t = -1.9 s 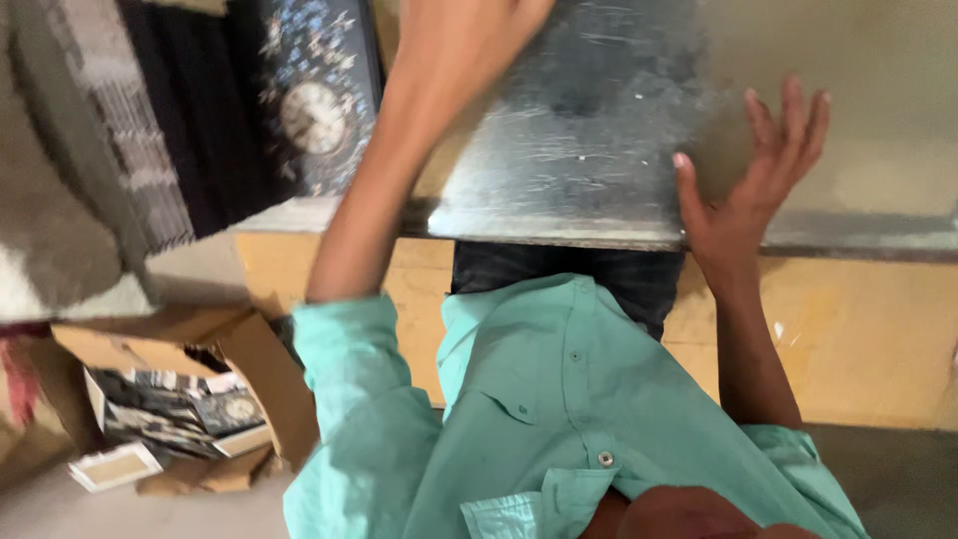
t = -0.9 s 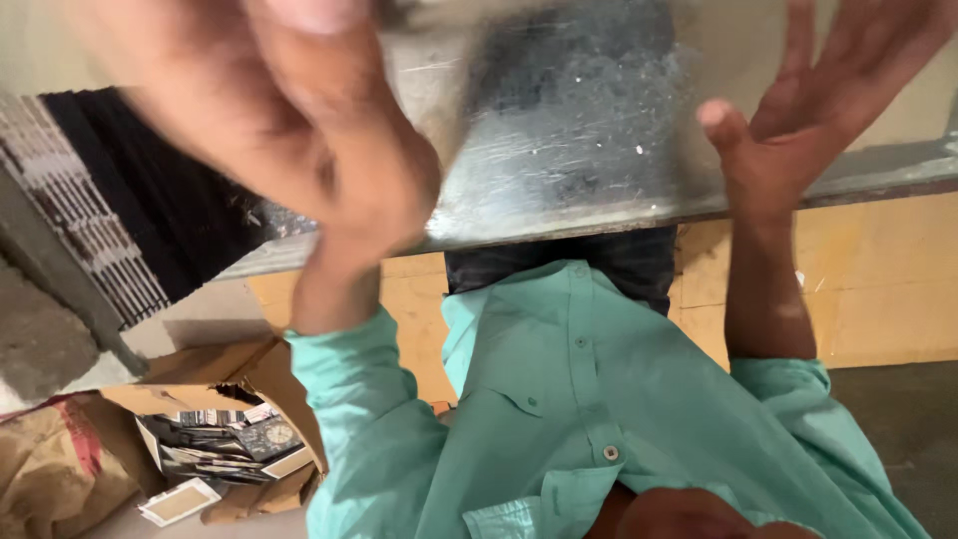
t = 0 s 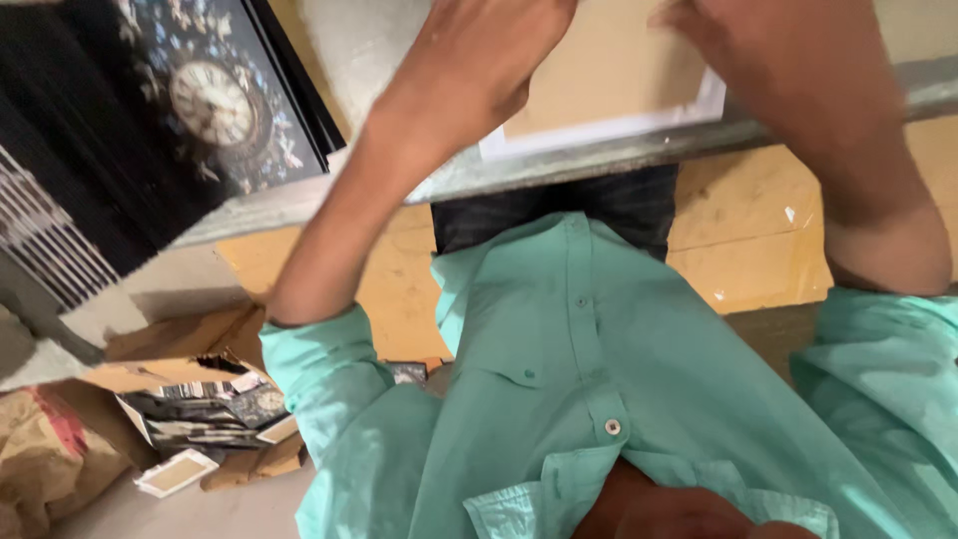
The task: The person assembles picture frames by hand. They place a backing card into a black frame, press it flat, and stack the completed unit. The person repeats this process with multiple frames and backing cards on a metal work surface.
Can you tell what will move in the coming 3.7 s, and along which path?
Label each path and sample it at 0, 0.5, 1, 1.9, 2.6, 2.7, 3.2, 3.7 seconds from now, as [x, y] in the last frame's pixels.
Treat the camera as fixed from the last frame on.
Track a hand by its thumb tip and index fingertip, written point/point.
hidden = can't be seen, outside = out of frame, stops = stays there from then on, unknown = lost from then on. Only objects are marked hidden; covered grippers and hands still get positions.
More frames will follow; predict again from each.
tan board wrapped in black-and-white paper: [606, 60] [608, 41] [598, 36] [592, 105] [601, 65] [593, 61] [622, 80] [638, 40]
left hand: [524, 58]/[554, 24] [536, 36]/outside outside [493, 104]/[561, 41] [462, 84]/[501, 35] [431, 74]/[460, 20] [578, 70]/[575, 69] outside
right hand: [680, 38]/[682, 15] [591, 58]/outside [579, 101]/outside [673, 87]/[684, 41] [612, 95]/outside [656, 97]/outside [648, 90]/outside outside

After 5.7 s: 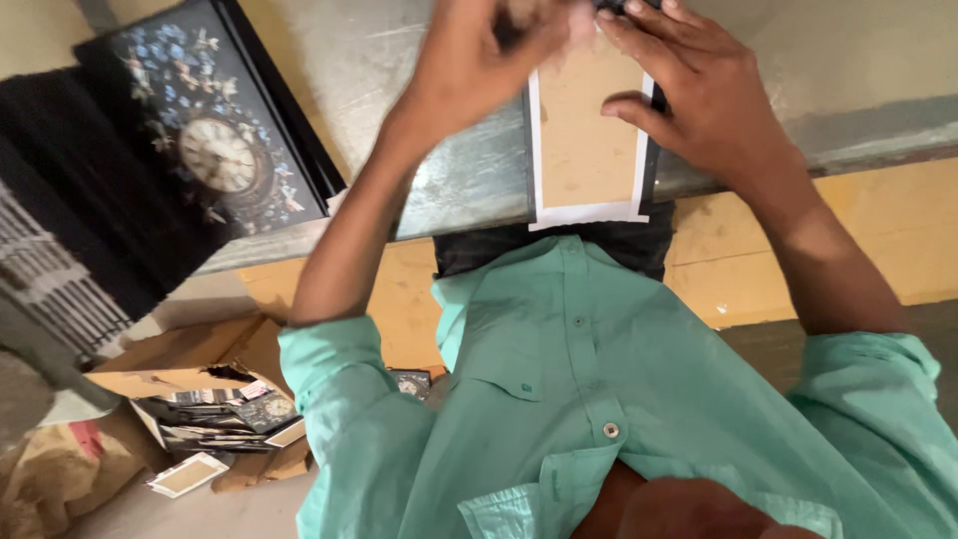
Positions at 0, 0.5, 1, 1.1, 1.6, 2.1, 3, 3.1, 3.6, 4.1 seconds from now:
tan board wrapped in black-and-white paper: [590, 112] [587, 117] [595, 104] [595, 103] [665, 33] [648, 125] [620, 127] [624, 124] [619, 139] [588, 156]
right hand: [607, 110]/[618, 25] [614, 113]/[723, 12] [577, 164]/[701, 38] [572, 180]/[682, 47] [740, 138]/[736, 95] [773, 53]/[753, 60] [748, 66]/[769, 69] [751, 69]/[758, 87] [709, 66]/[709, 84] [697, 128]/[667, 77]

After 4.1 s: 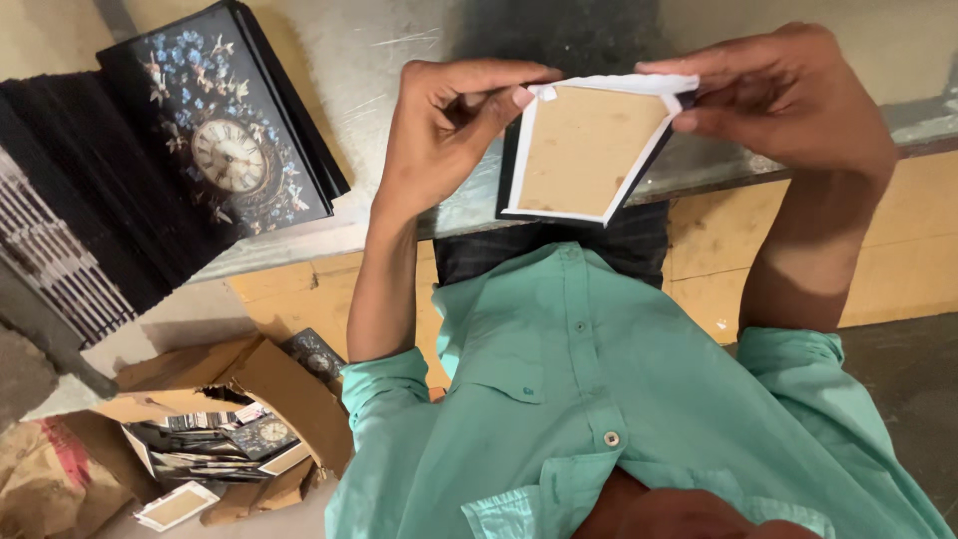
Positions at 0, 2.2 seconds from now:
tan board wrapped in black-and-white paper: [587, 147] [544, 142]
right hand: [691, 119]/[662, 69] [540, 223]/[639, 94]

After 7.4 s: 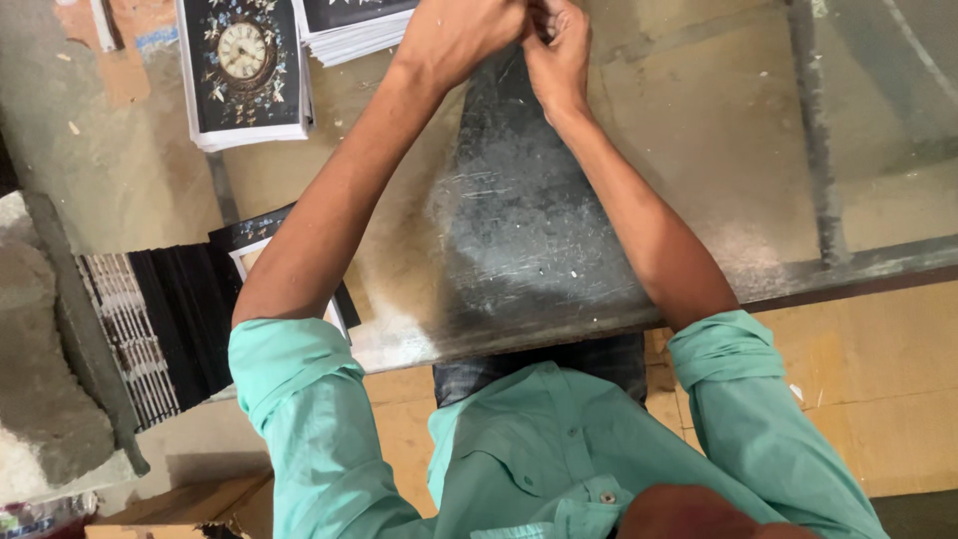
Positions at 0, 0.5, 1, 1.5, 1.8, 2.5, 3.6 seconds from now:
tan board wrapped in black-and-white paper: hidden hidden [485, 54] [515, 318] [516, 319] [527, 235] [529, 227]

